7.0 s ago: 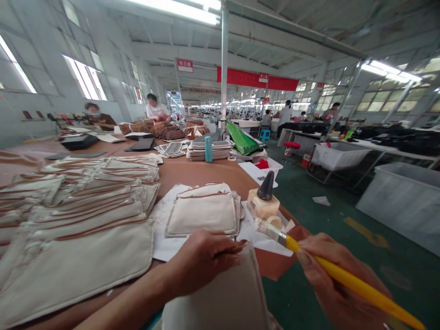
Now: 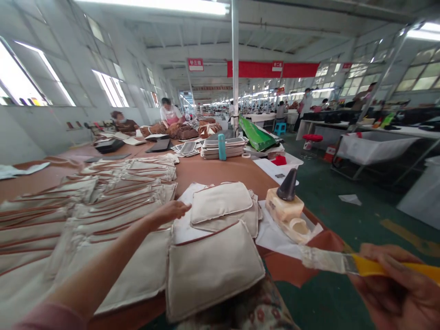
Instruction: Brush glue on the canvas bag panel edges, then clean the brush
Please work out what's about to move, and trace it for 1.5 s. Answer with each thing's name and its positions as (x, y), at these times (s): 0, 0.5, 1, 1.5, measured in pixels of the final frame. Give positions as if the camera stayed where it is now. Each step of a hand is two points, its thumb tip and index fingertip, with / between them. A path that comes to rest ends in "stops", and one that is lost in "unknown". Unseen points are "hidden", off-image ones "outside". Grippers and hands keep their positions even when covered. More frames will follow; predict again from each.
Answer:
yellow-handled glue brush: hidden (343, 256) (318, 253) (291, 245)
cream canvas bag panel with brown trim: (212, 268) (216, 266) (215, 268) (224, 289)
left hand: (196, 203)/(193, 215) (233, 229)/(232, 227) (239, 229)/(236, 229) (249, 255)/(251, 251)

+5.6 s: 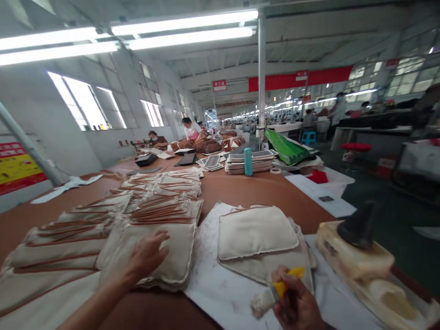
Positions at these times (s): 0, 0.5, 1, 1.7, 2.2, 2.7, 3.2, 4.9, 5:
yellow-handled glue brush: (278, 290) (375, 329) outside outside outside outside outside hidden outside
cream canvas bag panel with brown trim: (256, 231) (258, 228) (272, 241) (262, 329) outside outside outside outside outside
left hand: (164, 248)/(170, 237) (265, 209)/(259, 206) (275, 223)/(269, 228) (287, 292)/(285, 298) (296, 299)/(300, 304) (312, 327)/(317, 327) outside unknown

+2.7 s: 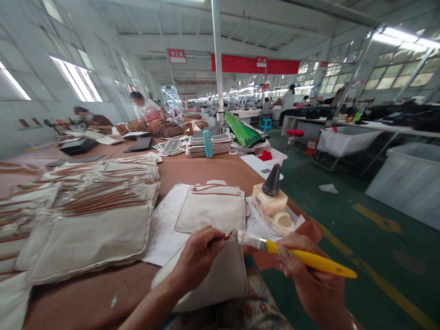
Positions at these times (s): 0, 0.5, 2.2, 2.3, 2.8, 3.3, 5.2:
yellow-handled glue brush: (296, 255) (284, 251) (341, 247) (315, 244) (276, 232) (257, 232) hidden
cream canvas bag panel with brown trim: (210, 273) (208, 284) (173, 269) (173, 269) (185, 267) (193, 307) (156, 206)
left hand: (224, 243)/(228, 243) (224, 253)/(228, 254) unknown
right hand: (284, 252)/(281, 250) (277, 252)/(274, 248) (340, 242)/(333, 242) (312, 236)/(312, 243) (271, 227)/(273, 229) (251, 230)/(250, 232) unknown

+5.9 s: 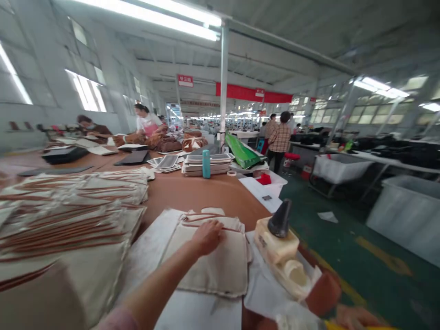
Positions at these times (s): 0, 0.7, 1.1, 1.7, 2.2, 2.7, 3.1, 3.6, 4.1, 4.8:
yellow-handled glue brush: hidden hidden outside (325, 279) (328, 299) (366, 327) outside outside outside outside
cream canvas bag panel with brown trim: (208, 258) (204, 303) outside (217, 300) (212, 302) outside hidden hidden hidden hidden
left hand: (222, 235)/(221, 231) (214, 248)/(220, 240) (217, 308)/(226, 309) (251, 287)/(247, 275) (248, 295)/(250, 273) (239, 301)/(233, 295) outside outside outside unknown

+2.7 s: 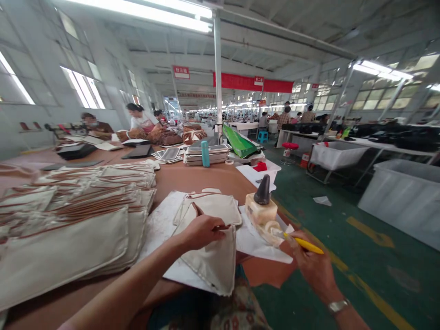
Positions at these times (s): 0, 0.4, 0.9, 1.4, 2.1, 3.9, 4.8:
yellow-handled glue brush: (299, 242) (282, 259) (278, 258) (265, 296) (280, 265) hidden (263, 236)
cream canvas bag panel with brown trim: (210, 249) (210, 304) (207, 314) (201, 324) outside (159, 262) (183, 284)
left hand: (223, 236)/(220, 235) (224, 258)/(212, 260) (220, 270)/(211, 270) (214, 280)/(215, 278) outside (149, 188)/(161, 219) (204, 248)/(199, 253)
right hand: (290, 241)/(288, 239) (272, 253)/(270, 253) (266, 254)/(264, 254) (256, 287)/(251, 284) (282, 250)/(284, 256) unknown

